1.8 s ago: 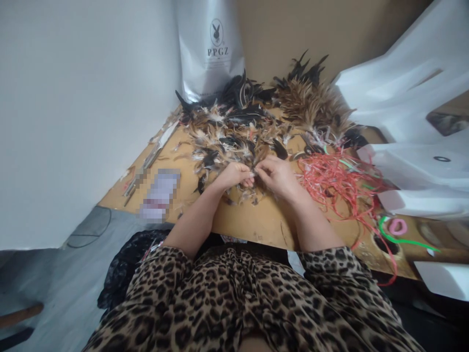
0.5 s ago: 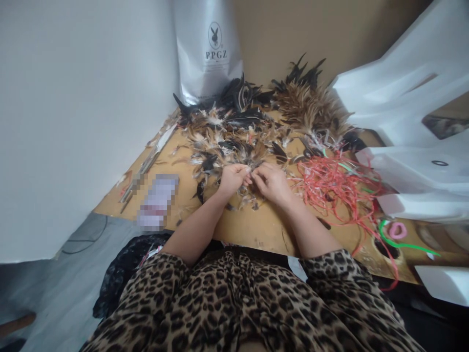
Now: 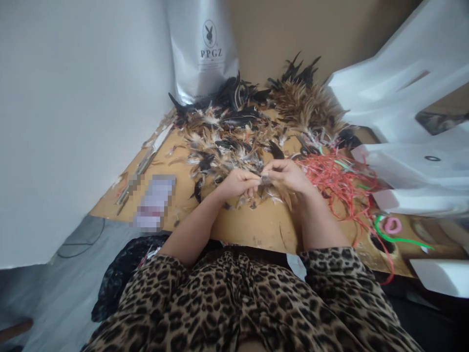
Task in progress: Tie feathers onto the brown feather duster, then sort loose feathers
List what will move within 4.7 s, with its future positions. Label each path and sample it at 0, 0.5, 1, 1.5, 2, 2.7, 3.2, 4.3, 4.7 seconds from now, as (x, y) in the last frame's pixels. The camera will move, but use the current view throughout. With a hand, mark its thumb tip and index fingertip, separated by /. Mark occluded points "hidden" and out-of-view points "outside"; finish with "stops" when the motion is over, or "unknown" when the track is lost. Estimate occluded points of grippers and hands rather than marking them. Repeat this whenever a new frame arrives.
small bunch of brown feathers: (262, 179) (253, 163) (256, 168) (255, 166) (255, 167) (254, 166) (255, 168) (253, 167) (251, 169)
left hand: (261, 183)/(257, 189) (253, 168)/(252, 174) (254, 175)/(251, 179) (250, 165)/(253, 167) (250, 163)/(253, 167) (254, 175)/(252, 172) (255, 176)/(252, 174) (255, 175)/(250, 174) (251, 175)/(247, 172)
right hand: (261, 175)/(262, 177) (252, 166)/(252, 168) (259, 164)/(261, 167) (260, 169)/(261, 170) (258, 170)/(260, 172) (256, 174)/(255, 176) (259, 169)/(257, 167) (257, 173)/(254, 174) (254, 176)/(252, 178)

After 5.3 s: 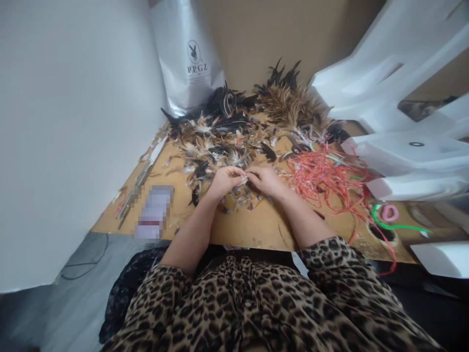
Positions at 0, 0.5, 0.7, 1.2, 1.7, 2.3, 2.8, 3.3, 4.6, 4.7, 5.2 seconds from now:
small bunch of brown feathers: (245, 171) (245, 172) (245, 172) (245, 172) (243, 169) (244, 169) (245, 167) (245, 168) (245, 164) (244, 161) (272, 136)
left hand: (247, 179)/(244, 176) (243, 176)/(246, 174) (244, 176)/(246, 174) (242, 175)/(244, 176) (241, 173)/(244, 174) (241, 173)/(245, 174) (239, 170)/(240, 170) (241, 166)/(240, 170) (245, 174)/(243, 176) (245, 173)/(243, 174) (241, 167)/(240, 164)
right hand: (248, 175)/(243, 177) (248, 177)/(246, 180) (247, 177)/(244, 176) (247, 177)/(246, 177) (251, 174)/(243, 163) (248, 174)/(244, 174) (255, 167)/(253, 167) (255, 167)/(252, 167) (246, 171)/(249, 173) (246, 169)/(250, 172) (271, 143)/(277, 151)

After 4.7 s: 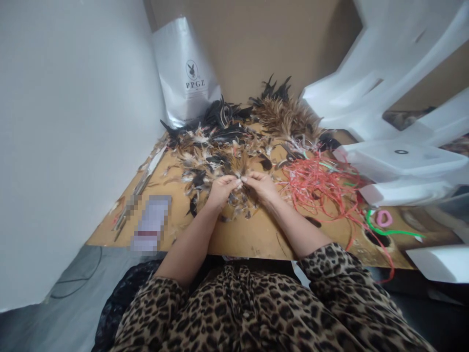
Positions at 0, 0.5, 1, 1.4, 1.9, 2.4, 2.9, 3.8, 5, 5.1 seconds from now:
small bunch of brown feathers: (240, 170) (267, 146) (282, 132) hidden hidden hidden hidden hidden hidden hidden
small bunch of brown and white feathers: hidden hidden hidden hidden hidden (234, 159) (231, 167) stops
left hand: (242, 182)/(240, 183) (238, 176)/(237, 173) (228, 170)/(229, 169) (212, 165)/(213, 164) (218, 167)/(219, 167) (228, 172)/(227, 170) (235, 176)/(232, 175) (230, 175)/(229, 174) (232, 175)/(232, 175) (232, 175)/(233, 175)
right hand: (243, 178)/(246, 181) (266, 153)/(272, 160) (279, 145)/(277, 151) (268, 145)/(269, 140) (230, 163)/(234, 166) (236, 162)/(240, 166) (230, 169)/(235, 173) (232, 169)/(239, 175) (229, 171)/(234, 173) (229, 171)/(234, 173)

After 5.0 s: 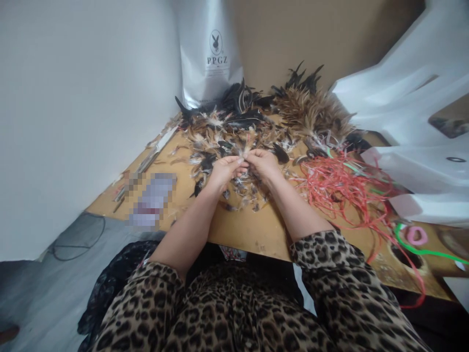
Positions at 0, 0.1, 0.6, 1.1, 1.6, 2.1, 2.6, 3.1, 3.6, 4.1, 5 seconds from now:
small bunch of brown and white feathers: (244, 151) (244, 151) (245, 152) (242, 149) (237, 151) (240, 152) (238, 150) (243, 150) (228, 146) (234, 150) (239, 149)
left hand: (245, 160)/(245, 160) (245, 160)/(245, 161) (247, 162)/(248, 165) (245, 159)/(242, 161) (239, 155)/(238, 158) (242, 159)/(241, 159) (240, 158)/(240, 159) (245, 159)/(244, 161) (235, 151)/(233, 155) (237, 156)/(237, 156) (242, 156)/(240, 157)
right hand: (242, 154)/(247, 158) (242, 154)/(248, 158) (243, 157)/(246, 158) (246, 155)/(248, 157) (242, 166)/(247, 171) (249, 155)/(250, 160) (246, 154)/(248, 156) (243, 154)/(248, 157) (246, 167)/(246, 168) (246, 152)/(249, 155) (247, 149)/(248, 153)

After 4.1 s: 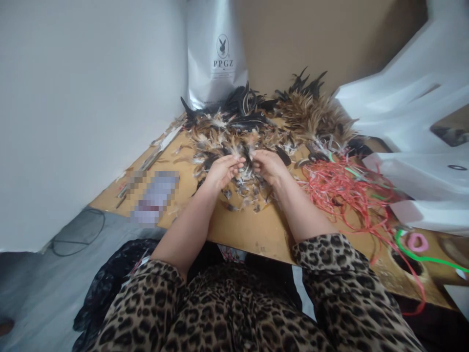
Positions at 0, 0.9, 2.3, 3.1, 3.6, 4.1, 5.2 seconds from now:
small bunch of brown and white feathers: (237, 151) (243, 150) (237, 151) (241, 152) (242, 151) (244, 152) (228, 146)
right hand: (250, 153)/(252, 157) (251, 150)/(252, 154) (249, 166)/(246, 167) (255, 152)/(253, 149) (244, 154)/(248, 155) (245, 155)/(247, 156) (244, 169)/(245, 171)

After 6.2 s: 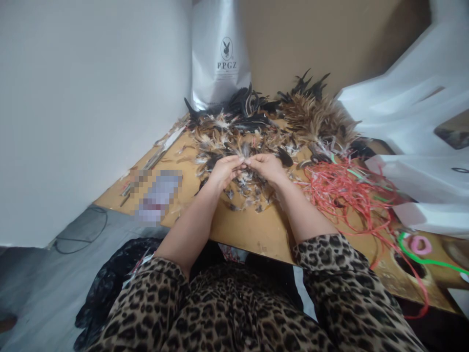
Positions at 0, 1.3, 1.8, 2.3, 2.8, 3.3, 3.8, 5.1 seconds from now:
small bunch of brown and white feathers: (244, 153) (235, 149) (239, 149) (242, 151) (245, 151) (246, 151) (244, 152) (236, 151)
left hand: (246, 158)/(243, 160) (236, 152)/(235, 154) (241, 155)/(240, 157) (242, 157)/(243, 159) (244, 160)/(245, 158) (250, 160)/(249, 163) (250, 163)/(249, 165) (241, 154)/(238, 158)
right hand: (244, 161)/(246, 164) (249, 164)/(248, 164) (251, 161)/(250, 162) (254, 155)/(255, 148) (248, 156)/(251, 158) (249, 156)/(252, 159) (248, 158)/(250, 159) (248, 175)/(244, 175)

